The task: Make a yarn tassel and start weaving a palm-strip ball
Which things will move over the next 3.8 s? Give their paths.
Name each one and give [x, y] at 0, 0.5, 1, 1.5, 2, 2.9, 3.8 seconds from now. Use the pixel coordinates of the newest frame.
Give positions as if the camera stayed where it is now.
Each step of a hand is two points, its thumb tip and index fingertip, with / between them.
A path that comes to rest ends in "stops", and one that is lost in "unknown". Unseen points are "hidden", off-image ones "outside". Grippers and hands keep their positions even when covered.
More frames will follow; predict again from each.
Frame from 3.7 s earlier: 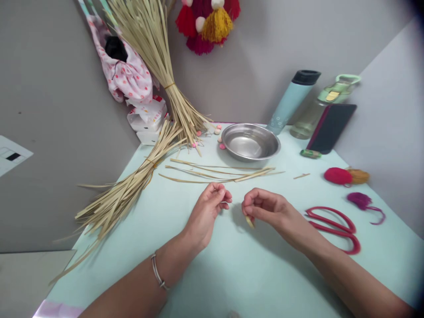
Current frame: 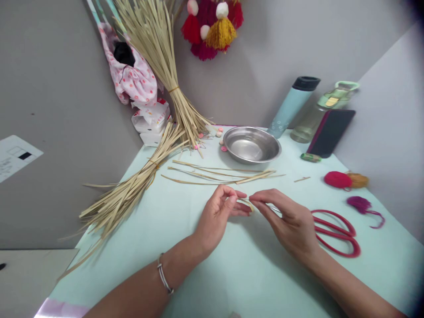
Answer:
small palm-strip ring: [246, 205] [250, 206] [249, 214] [247, 209] [248, 213] [245, 216] [250, 208]
left hand: [238, 194]/[239, 199] [237, 193]/[236, 200] [247, 206]/[246, 211] [242, 210]/[252, 203] [242, 206]/[251, 200] [245, 206]/[245, 208] [232, 197]/[233, 201]
right hand: [256, 202]/[250, 201] [258, 201]/[262, 213] [249, 203]/[248, 209] [251, 209]/[252, 211] [248, 212]/[253, 213] [258, 208]/[248, 211] [257, 202]/[260, 206]

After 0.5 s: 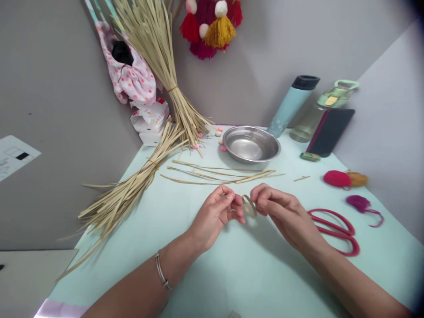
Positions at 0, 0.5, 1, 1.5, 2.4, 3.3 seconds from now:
small palm-strip ring: [249, 206] [248, 214] [246, 209] [247, 212] [244, 215] [249, 208]
left hand: [236, 192]/[235, 200] [246, 205]/[245, 210] [241, 209]/[251, 203] [241, 205]/[250, 199] [244, 205]/[244, 208] [231, 196]/[232, 200]
right hand: [257, 200]/[261, 213] [248, 203]/[248, 209] [250, 208]/[251, 211] [248, 211]/[253, 212] [257, 208]/[247, 210] [256, 201]/[259, 206]

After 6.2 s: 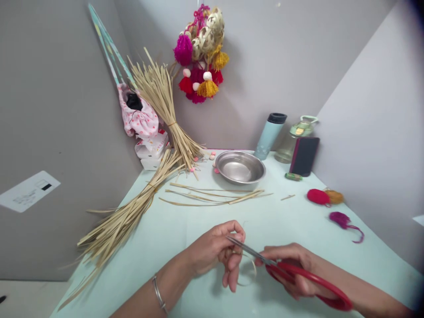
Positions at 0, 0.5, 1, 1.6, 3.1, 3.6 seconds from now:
small palm-strip ring: [246, 270] [250, 275] [237, 236] [255, 143] hidden hidden
red-handled scissors: hidden [285, 273] [283, 270] [280, 266] [292, 277] [364, 240]
left hand: [242, 238]/[242, 243] [247, 242]/[246, 245] [228, 213]/[227, 222] [220, 207]/[221, 215] [240, 239]/[240, 221] [240, 213]/[244, 217]

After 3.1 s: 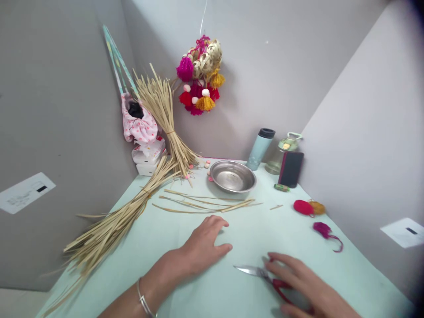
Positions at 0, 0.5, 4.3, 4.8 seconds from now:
red-handled scissors: [278, 284] [335, 247] stops
thin palm strip: hidden [228, 221] [204, 235] [204, 239]
thin palm strip: hidden [228, 221] [240, 235] [233, 235]
thin palm strip: hidden [231, 222] [264, 222] [257, 242]
thin palm strip: hidden [233, 223] [272, 226] [268, 224]
thin palm strip: hidden [233, 221] [271, 224] [278, 226]
left hand: [231, 246]/[231, 228] [231, 221]/[235, 225] [204, 217]/[208, 210] [204, 233]/[202, 211]
right hand: [284, 295]/[268, 266] [306, 257]/[299, 239] [287, 228]/[280, 230] [253, 246]/[233, 235]

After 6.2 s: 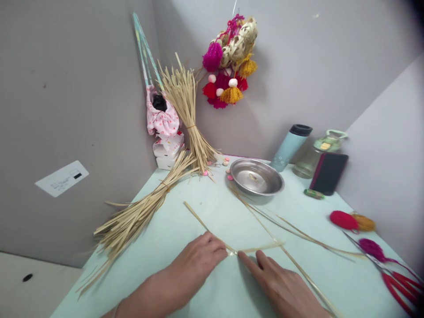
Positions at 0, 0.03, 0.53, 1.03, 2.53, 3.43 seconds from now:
thin palm strip: [225, 254] [225, 253] [227, 255] [230, 245] [239, 246] [239, 246]
thin palm strip: [237, 254] [237, 253] [236, 253] [235, 255] [212, 244] [208, 246]
thin palm strip: [288, 254] [288, 254] [288, 254] [288, 254] [241, 262] [236, 253]
left hand: [220, 259]/[234, 262] [220, 257]/[234, 261] [222, 297]/[232, 269] [217, 263]/[231, 257] [210, 216]/[210, 215] [212, 216]/[208, 215]
right hand: [276, 279]/[243, 253] [275, 278]/[242, 252] [269, 280]/[239, 252] [269, 286]/[237, 256] [246, 279]/[243, 288] [238, 266]/[228, 244]

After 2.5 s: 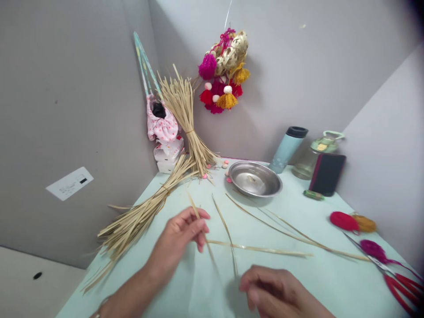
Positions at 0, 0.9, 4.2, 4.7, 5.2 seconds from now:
thin palm strip: [242, 247] [242, 247] [242, 247] [242, 247] [219, 240]
thin palm strip: [207, 243] [206, 247] [219, 265] stops
thin palm strip: [298, 238] [298, 238] hidden hidden [247, 242]
left hand: [205, 217]/[206, 216] [210, 217]/[206, 217] [224, 253]/[228, 243] stops
right hand: [241, 278]/[239, 288] [236, 267]/[226, 245] unknown

